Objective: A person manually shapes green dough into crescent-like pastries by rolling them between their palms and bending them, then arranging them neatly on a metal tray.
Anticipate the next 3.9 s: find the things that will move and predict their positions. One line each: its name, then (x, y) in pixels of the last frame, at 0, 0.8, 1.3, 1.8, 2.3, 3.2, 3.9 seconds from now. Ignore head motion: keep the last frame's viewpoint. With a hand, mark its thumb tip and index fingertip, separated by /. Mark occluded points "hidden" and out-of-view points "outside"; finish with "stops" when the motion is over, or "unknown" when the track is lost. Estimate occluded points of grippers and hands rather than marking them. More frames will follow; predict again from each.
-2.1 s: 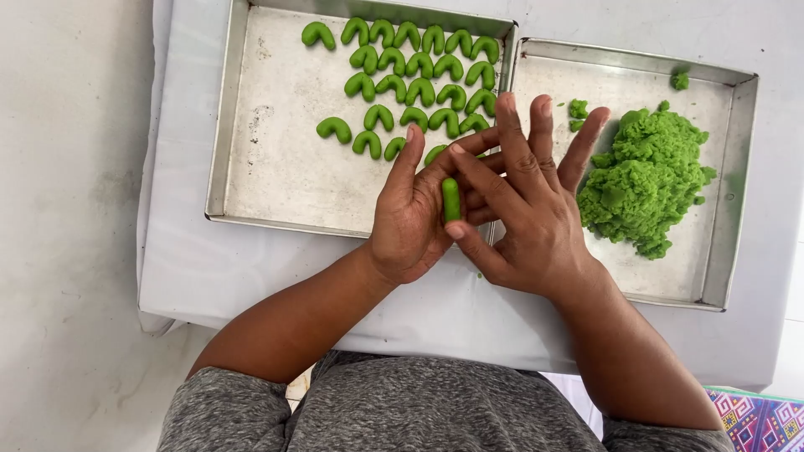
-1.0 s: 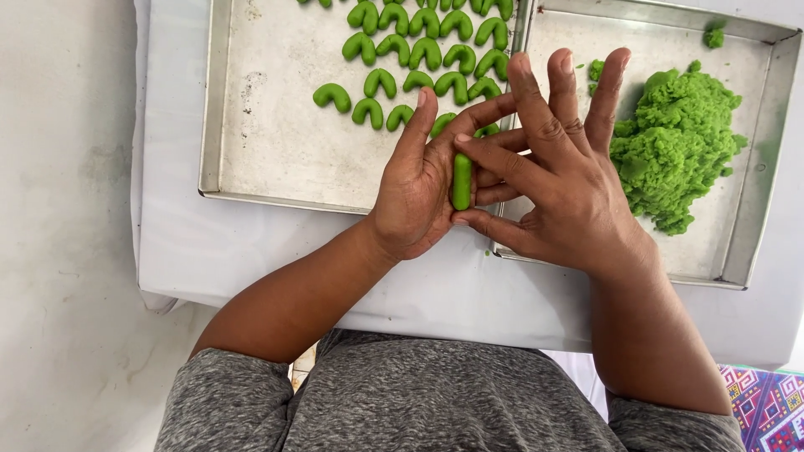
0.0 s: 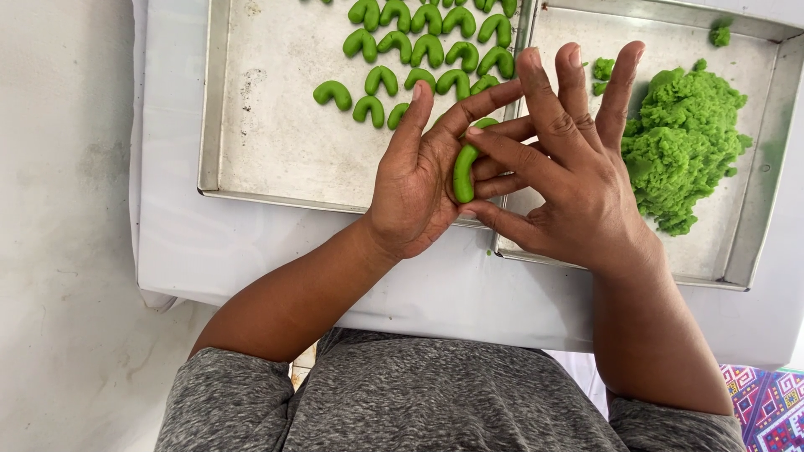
green dough crescent: (462, 172) (465, 171) (467, 181) (423, 142) (427, 155) (411, 153) (416, 154)
left hand: (416, 91)/(522, 86) (415, 90)/(521, 83) (415, 98)/(520, 86) (370, 94)/(471, 47) (350, 93)/(452, 39) (362, 94)/(469, 50) (345, 92)/(462, 45)
right hand: (460, 192)/(471, 135) (467, 190)/(473, 132) (459, 203)/(457, 138) (419, 232)/(423, 141) (420, 238)/(436, 136) (407, 263)/(412, 161) (415, 244)/(421, 140)

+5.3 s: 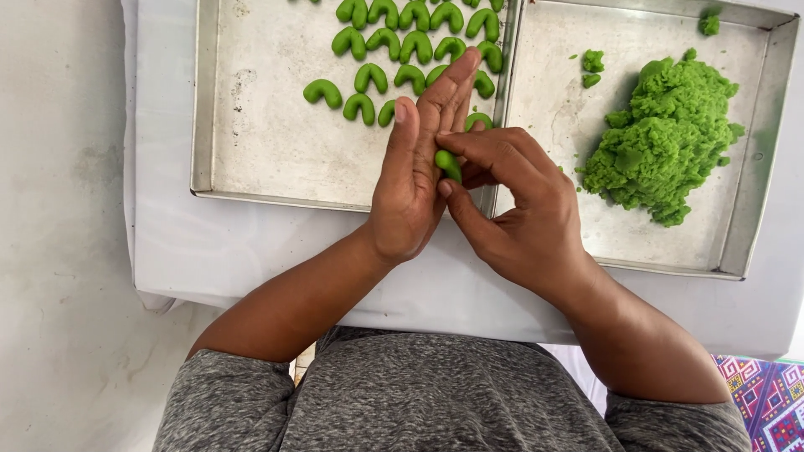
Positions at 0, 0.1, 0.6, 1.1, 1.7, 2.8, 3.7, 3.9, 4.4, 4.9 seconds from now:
green dough crescent: (448, 164) (451, 166) (442, 185) (421, 187) (420, 185) (433, 208) (432, 205) (432, 207) stops
left hand: (402, 111)/(473, 53) (407, 118)/(470, 56) (386, 98)/(504, 83) (320, 90)/(464, 44) (326, 91)/(465, 52) (376, 94)/(524, 88) (370, 96)/(519, 86) (374, 97)/(518, 87) (376, 95)/(521, 83) (383, 108)/(512, 95)
right hand: (452, 191)/(446, 142) (451, 192)/(446, 146) (448, 194)/(427, 191) (441, 179)/(444, 157) (425, 190)/(452, 175) (451, 189)/(442, 187) (452, 188)/(439, 183) (454, 192)/(432, 180) (464, 198)/(439, 191) (444, 206)/(442, 193)

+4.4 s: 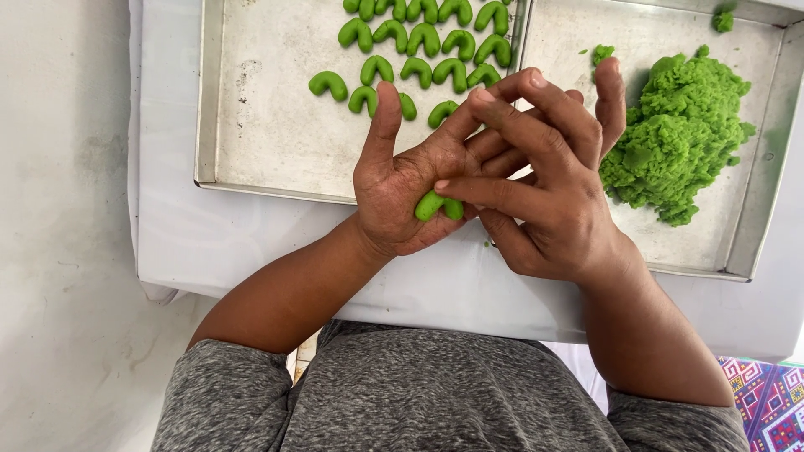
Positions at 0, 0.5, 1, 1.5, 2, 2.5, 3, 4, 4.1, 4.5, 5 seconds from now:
green dough crescent: (437, 203) (435, 209) (436, 208) (439, 202) (437, 204) (437, 202) (418, 161) (436, 120) (443, 120) (460, 118) (492, 108)
left hand: (381, 86)/(530, 77) (387, 99)/(520, 88) (386, 98)/(523, 86) (385, 97)/(517, 83) (386, 93)/(518, 84) (379, 94)/(518, 81) (346, 80)/(443, 43) (408, 84)/(389, 19) (439, 104)/(444, 45) (433, 174)/(466, 98) (371, 77)/(346, 26)
right hand: (469, 194)/(443, 187) (448, 202)/(447, 189) (448, 200)/(459, 192) (464, 197)/(463, 187) (462, 206)/(459, 200) (463, 202)/(458, 194) (429, 207)/(427, 138) (541, 130)/(449, 98) (551, 123)/(456, 100) (568, 127)/(475, 99) (548, 125)/(499, 83)

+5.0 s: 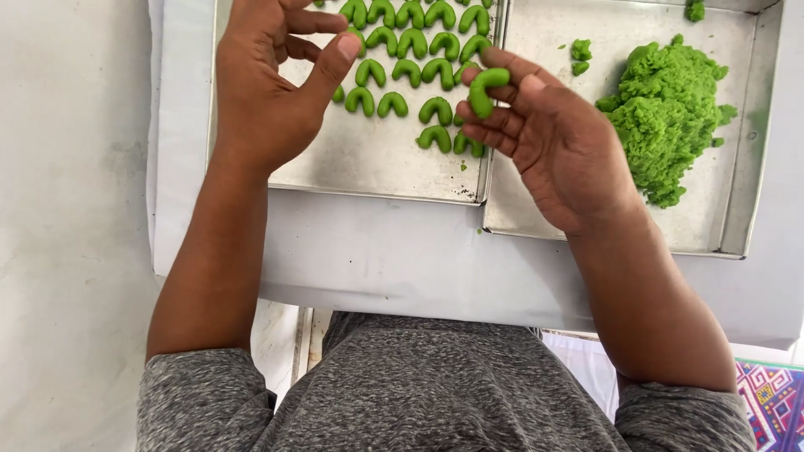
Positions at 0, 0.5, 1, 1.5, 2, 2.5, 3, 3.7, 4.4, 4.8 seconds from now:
green dough crescent: (485, 88) (415, 69) (386, 78) (395, 104) (390, 128) (379, 130) stops
left hand: (355, 47)/outside (327, 43)/(315, 8) (372, 125)/(380, 39) (379, 138)/(399, 76) (369, 159)/(384, 106) (350, 162)/(351, 111) (367, 155)/(377, 114) (370, 155)/(377, 112) (364, 153)/(357, 119) (366, 150)/(353, 124)
right hand: (536, 88)/(487, 53) (453, 41)/(401, 34) (414, 50)/(365, 50) (415, 83)/(376, 79) (401, 123)/(371, 101) (546, 196)/(507, 162) (466, 170)/(443, 145) (432, 175)/(438, 138) (406, 151)/(408, 126) (402, 139)/(404, 116)

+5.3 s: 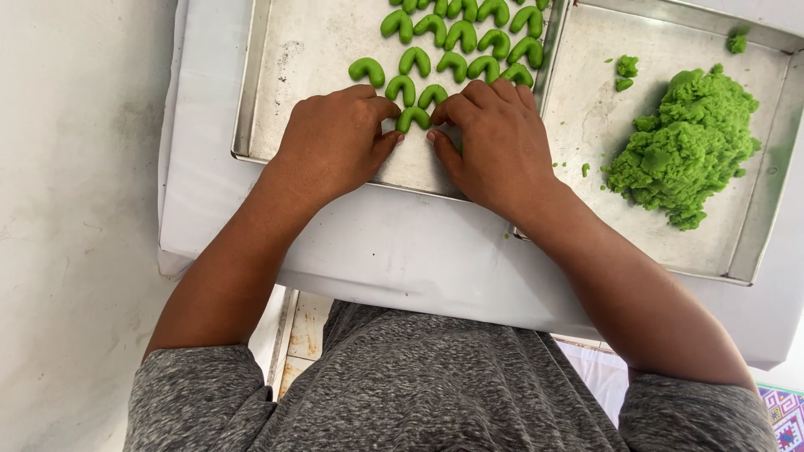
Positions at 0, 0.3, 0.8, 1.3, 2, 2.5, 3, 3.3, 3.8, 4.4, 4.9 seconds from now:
lump of green dough: hidden hidden hidden hidden hidden hidden (793, 125) (789, 114) (793, 114) (802, 86) (650, 81)
left hand: (391, 135)/(386, 117) (388, 135)/(386, 116) (380, 137)/(388, 109) (472, 119)/(472, 107) (544, 171)/(548, 164) (550, 199)/(556, 197) (578, 258)/(611, 241) outside outside (611, 343)/(563, 330) (581, 322)/(535, 311)
right hand: (439, 133)/(447, 121) (436, 138)/(440, 132) (448, 140)/(450, 135) (762, 107)/(760, 89) (779, 125)/(787, 107) (778, 131)/(783, 112) (777, 135)/(776, 118) (772, 119)/(773, 113) (774, 116)/(777, 109) (771, 94)/outside (687, 87)/(659, 66)

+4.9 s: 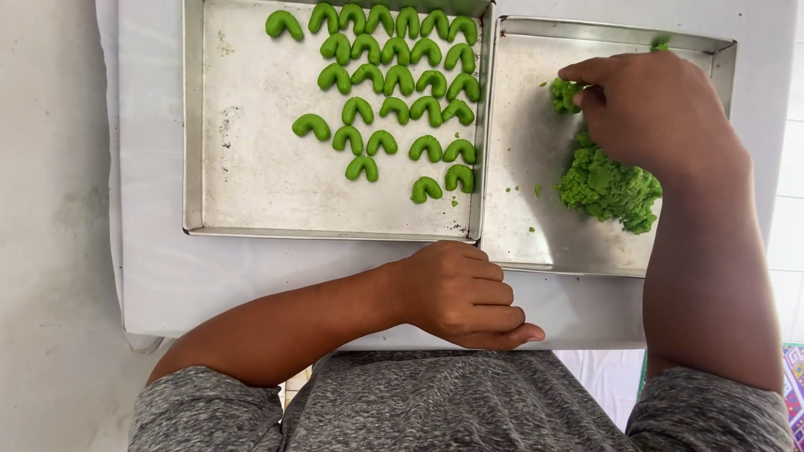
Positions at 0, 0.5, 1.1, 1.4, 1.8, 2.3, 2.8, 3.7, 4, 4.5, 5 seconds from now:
lump of green dough: (572, 92) (565, 100) (559, 149) (564, 155) (557, 178) (534, 143) (544, 152) (575, 156) (551, 158) (505, 163) (444, 170)
left hand: (538, 320)/(498, 316) (530, 284)/(492, 292) (538, 163)/(545, 136) (533, 169)/(544, 150) (554, 189)/(552, 171) (536, 164)/(534, 134) (542, 175)/(543, 147) (565, 219)/(556, 174) (490, 119)/(537, 100) (415, 93)/(499, 103) (397, 102)/(463, 147)
right hand: (603, 93)/(577, 77) (563, 109)/(562, 91) (561, 166)/(549, 136) (560, 177)/(553, 149) (583, 121)/(557, 101) (561, 130)/(531, 128) (563, 159)/(556, 170) (601, 140)/(574, 147) (554, 150)/(546, 160) (448, 209)/(437, 149) (530, 192)/(529, 163)

